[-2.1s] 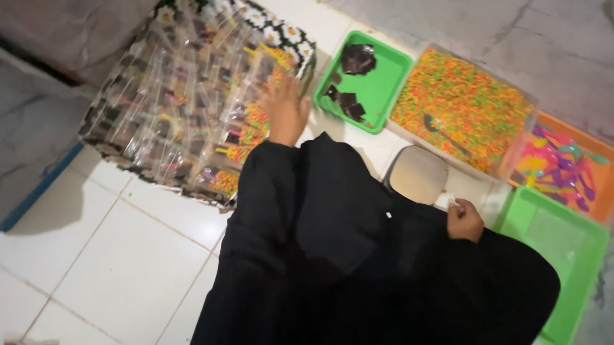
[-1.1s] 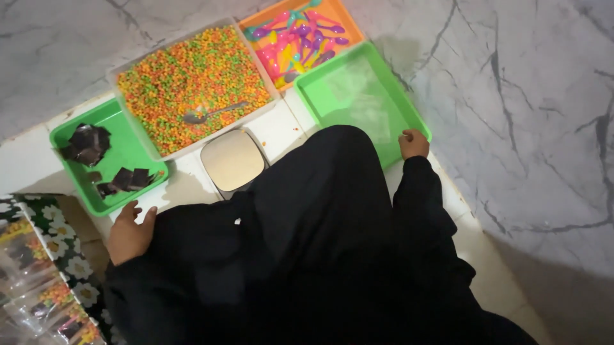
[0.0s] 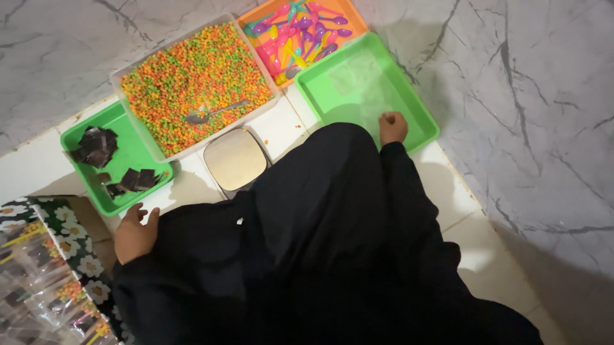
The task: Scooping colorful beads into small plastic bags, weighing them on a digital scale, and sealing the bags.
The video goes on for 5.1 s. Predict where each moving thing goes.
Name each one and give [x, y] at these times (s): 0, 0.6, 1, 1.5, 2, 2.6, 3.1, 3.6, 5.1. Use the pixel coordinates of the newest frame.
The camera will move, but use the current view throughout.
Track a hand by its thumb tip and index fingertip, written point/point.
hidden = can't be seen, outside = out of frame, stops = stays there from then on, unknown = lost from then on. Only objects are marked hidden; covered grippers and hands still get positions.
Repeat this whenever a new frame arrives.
small clear plastic bag: [376, 107] [265, 101] [217, 153] [224, 167] [222, 166] [218, 169] [219, 165] [224, 161] [162, 139]
left hand: [156, 209]/[141, 207] [159, 198]/[147, 191] [236, 196]/[178, 160] [251, 186]/[201, 148] [248, 186]/[198, 149] [247, 177]/[206, 147] [227, 180]/[195, 161] [248, 176]/[215, 139] [188, 146]/[144, 124]
right hand: [381, 117]/[386, 118] [298, 99]/[299, 94] [236, 141]/[235, 135] [234, 149]/[230, 146] [236, 155]/[233, 148] [229, 173]/[222, 158] [241, 161]/[239, 158] [235, 169]/[230, 163] [302, 41]/[292, 48]

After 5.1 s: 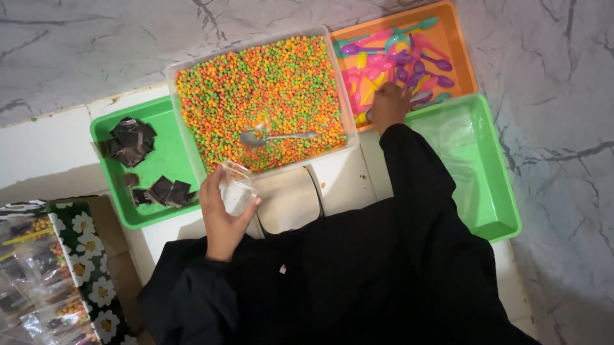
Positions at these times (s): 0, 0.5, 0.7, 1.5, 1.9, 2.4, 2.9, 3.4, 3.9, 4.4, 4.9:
small clear plastic bag: [236, 188] [234, 198] [240, 203] [255, 220] [264, 213] [265, 203] [264, 206] [186, 185] [187, 179] [183, 175] [182, 169]
small yellow plastic spoon: hidden [394, 89] [387, 99] [267, 212] [263, 224] [265, 210] [264, 214] [192, 186] [192, 179] [187, 177] [188, 174]
metal spoon: [274, 138] [274, 138] [274, 138] [274, 138] [274, 138] [274, 138] [274, 138] [274, 138] [284, 126] [282, 125] [278, 125]
left hand: [261, 201]/[220, 167] [260, 203]/[218, 176] [262, 208]/[228, 184] [281, 231]/[243, 201] [283, 229]/[248, 201] [271, 218]/[243, 199] [285, 232]/[244, 192] [212, 191]/[168, 167] [217, 183]/[162, 167] [211, 177]/[159, 165] [212, 175]/[159, 162]
right hand: [395, 89]/[379, 90] [389, 97]/[392, 92] [386, 112]/[382, 113] [273, 214]/[272, 190] [273, 227]/[268, 222] [289, 208]/[287, 206] [278, 214]/[276, 210] [317, 163]/[312, 157] [319, 127]/[320, 118] [316, 131]/[316, 123] [309, 132]/[311, 127]

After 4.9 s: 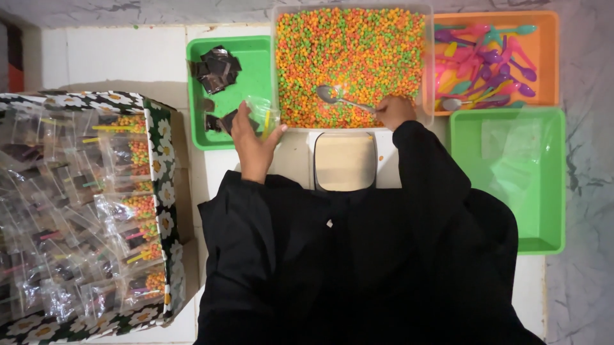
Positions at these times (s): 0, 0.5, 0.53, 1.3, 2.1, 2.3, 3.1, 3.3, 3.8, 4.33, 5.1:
small clear plastic bag: [263, 116] [265, 117] [265, 117] [268, 121] [308, 104] [314, 103] [269, 115] [273, 116] [297, 109] [317, 108] [294, 101]
small yellow plastic spoon: [267, 122] [268, 122] [268, 122] [269, 126] [307, 101] [312, 100] [275, 112] [276, 115] [296, 111] [315, 110] [297, 101]
metal spoon: [345, 102] [342, 99] [342, 99] [338, 100] [366, 86] [359, 85] [406, 85] [388, 102] [366, 121] [374, 94] [385, 75]
left hand: [288, 129]/[244, 103] [290, 130]/[247, 104] [290, 130]/[247, 104] [293, 135]/[250, 103] [314, 121]/[298, 83] [322, 119]/[305, 78] [290, 117]/[250, 93] [295, 119]/[252, 93] [316, 119]/[288, 100] [331, 125]/[314, 100] [315, 111]/[278, 82]
right hand: [376, 116]/[378, 112] [374, 112]/[376, 107] [374, 108]/[377, 102] [363, 97]/[363, 94] [413, 75]/[414, 82] [409, 71]/[410, 76] [432, 93]/[432, 90] [417, 106]/[419, 102] [396, 119]/[395, 114] [424, 95]/[424, 95] [428, 83]/[423, 78]

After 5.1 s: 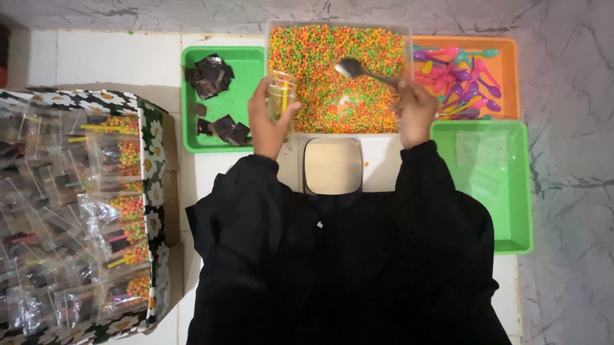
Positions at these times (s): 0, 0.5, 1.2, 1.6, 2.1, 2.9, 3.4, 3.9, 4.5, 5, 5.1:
small clear plastic bag: [282, 96] [265, 98] [291, 103] [302, 106] [301, 104] [286, 106] [290, 105] [297, 106] [280, 112] stops
small yellow plastic spoon: [285, 97] [267, 100] [288, 104] [299, 105] [299, 103] [288, 100] [288, 105] [293, 106] [277, 104] stops
metal spoon: [366, 74] [339, 112] [352, 96] [345, 90] [334, 87] [340, 121] [350, 97] [328, 93] [353, 108] [334, 119] [337, 110]
left hand: [303, 106]/[268, 78] [281, 97]/[253, 74] [305, 113]/[286, 80] [313, 119]/[297, 87] [315, 118]/[286, 82] [300, 103]/[265, 80] [306, 115]/[279, 81] [310, 119]/[285, 82] [295, 106]/[260, 98] [295, 113]/[261, 82] [297, 117]/[263, 82]
right hand: [405, 83]/[400, 79] [358, 114]/[359, 110] [392, 96]/[392, 101] [394, 85]/[392, 88] [373, 87]/[368, 82] [367, 121]/[366, 117] [391, 99]/[390, 101] [369, 92]/[363, 88] [385, 113]/[385, 113] [360, 122]/[362, 117] [365, 119]/[368, 113]

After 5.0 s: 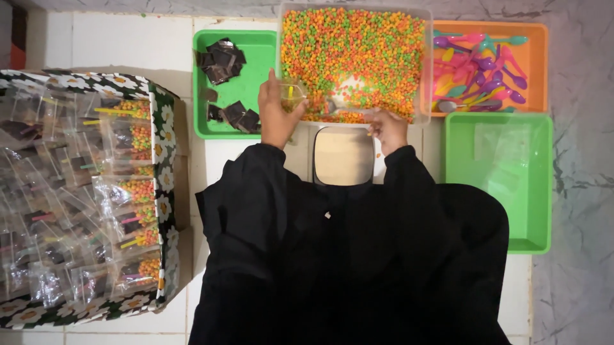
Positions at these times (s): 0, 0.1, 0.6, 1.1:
metal spoon: [347, 110] [351, 101] [337, 89] [363, 104]
left hand: [307, 103]/[272, 70] [309, 107]/[274, 70] [313, 115]/[286, 76] [317, 107]/[283, 89]
right hand: [374, 114]/[376, 109] [380, 111]/[383, 105] [377, 90]/[373, 87] [396, 108]/[394, 108]

